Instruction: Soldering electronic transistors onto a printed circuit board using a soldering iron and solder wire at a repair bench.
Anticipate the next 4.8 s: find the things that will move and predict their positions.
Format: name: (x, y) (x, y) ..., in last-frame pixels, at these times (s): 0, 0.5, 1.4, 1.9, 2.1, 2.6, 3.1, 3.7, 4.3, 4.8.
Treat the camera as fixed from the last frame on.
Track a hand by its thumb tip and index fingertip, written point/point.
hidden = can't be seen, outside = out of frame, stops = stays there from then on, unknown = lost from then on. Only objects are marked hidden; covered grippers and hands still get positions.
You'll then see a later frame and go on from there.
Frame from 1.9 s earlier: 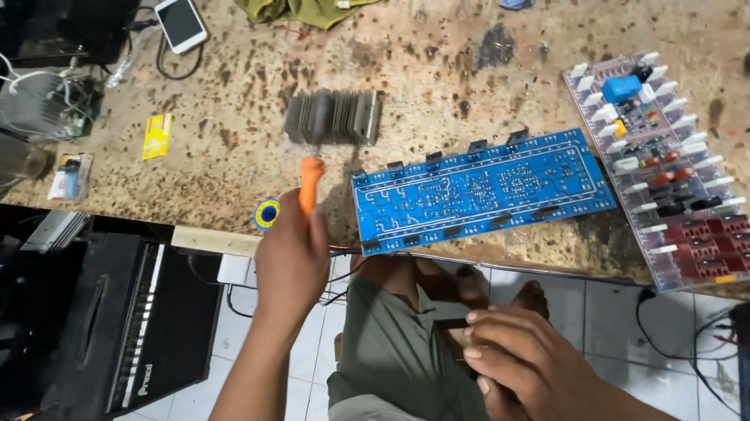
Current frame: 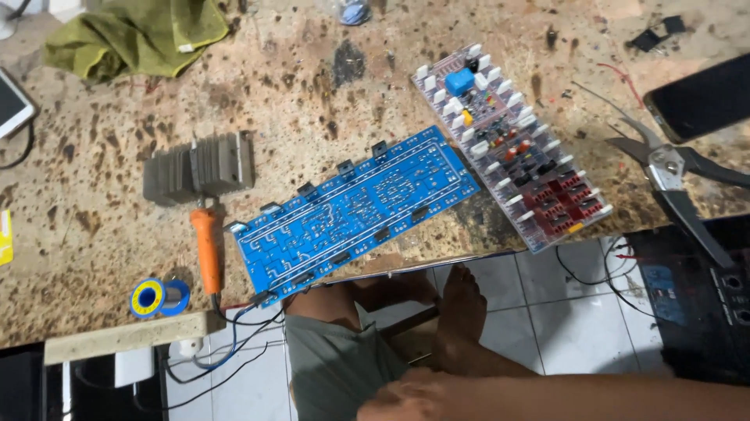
black power transistor: (643, 41) (643, 41) (643, 41) (643, 41) (643, 41) (643, 41) hidden hidden hidden (435, 302)
right hand: outside/(385, 417) (413, 376)/(402, 414) (658, 42)/(656, 6) (649, 53)/(661, 43) (653, 46)/(665, 43) (694, 35)/(705, 41) (664, 78)/(694, 76) (637, 61)/(617, 64) (453, 403)/(401, 365) (433, 321)/(412, 282)

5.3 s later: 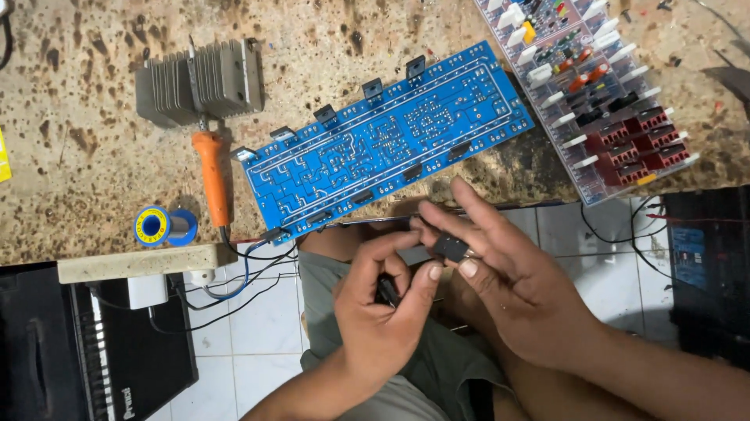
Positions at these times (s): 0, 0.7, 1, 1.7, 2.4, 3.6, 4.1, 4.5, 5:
black power transistor: (451, 247) (431, 257) (430, 261) (430, 262) (429, 262) (489, 259) (500, 266) (503, 266) (487, 259)
pair of black power transistors: (388, 290) (367, 282) (365, 282) (364, 283) (366, 281) (382, 289) (383, 294) stops
left hand: (430, 263)/(413, 239) (408, 252)/(408, 254) (405, 257)/(405, 260) (405, 259)/(405, 261) (397, 263)/(408, 250) (364, 278)/(428, 220) (360, 281)/(439, 232) (365, 289)/(446, 232) (392, 271)/(437, 226)
right hand: (468, 266)/(461, 185) (444, 271)/(421, 241) (444, 273)/(420, 237) (444, 273)/(420, 242) (458, 284)/(452, 267) (513, 299)/(507, 271) (513, 292)/(522, 285) (517, 289)/(524, 282) (501, 279)/(504, 265)

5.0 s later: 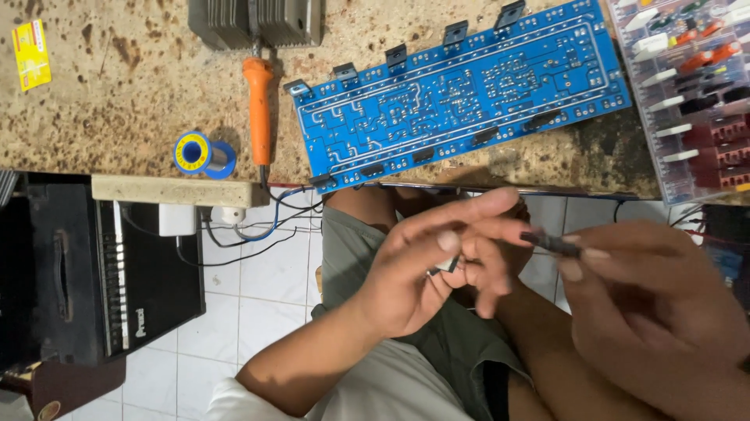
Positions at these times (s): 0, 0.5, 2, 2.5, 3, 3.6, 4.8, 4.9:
blue printed circuit board: (461, 94) (461, 94) (461, 94) (461, 94) (461, 94) (466, 111) (458, 120) (458, 120)
black power transistor: (553, 244) (511, 225) (512, 237) (643, 157) (663, 147) (673, 160) (671, 168) (670, 175)
pair of black power transistors: (444, 265) (441, 252) (448, 254) hidden hidden (520, 229) hidden hidden
left hand: (459, 240)/(511, 199) (491, 238)/(509, 207) (504, 233)/(501, 247) (543, 166)/(553, 147) (528, 125)/(560, 136) (514, 152)/(536, 216) (455, 177)/(476, 172) (464, 76)/(478, 85)
right hand: (572, 268)/(586, 253) (544, 244)/(556, 225) (505, 258)/(507, 221) (643, 162)/(634, 146) (664, 152)/(647, 145) (686, 165)/(659, 155) (666, 172)/(666, 155) (661, 181)/(659, 163)

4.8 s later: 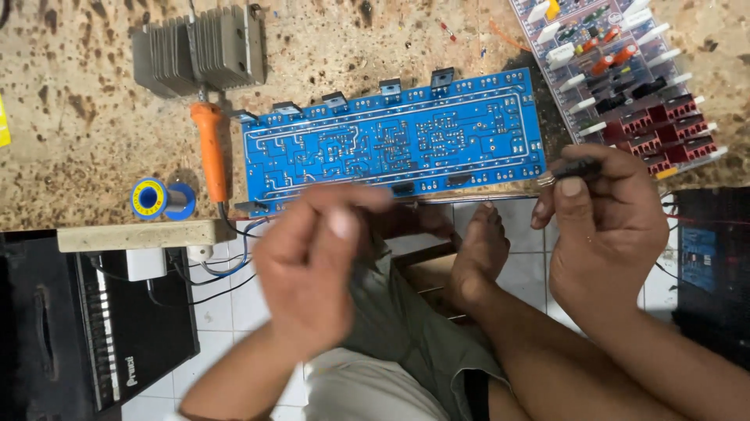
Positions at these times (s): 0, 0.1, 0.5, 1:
black power transistor: (575, 170) (573, 176) (488, 257) (462, 275)
left hand: (353, 206)/(386, 197) (342, 118)/(371, 120) (451, 41)/(457, 38) unknown
right hand: (569, 175)/(572, 158) (564, 183)/(565, 166) (488, 257)/(470, 239) (462, 280)/(446, 255)

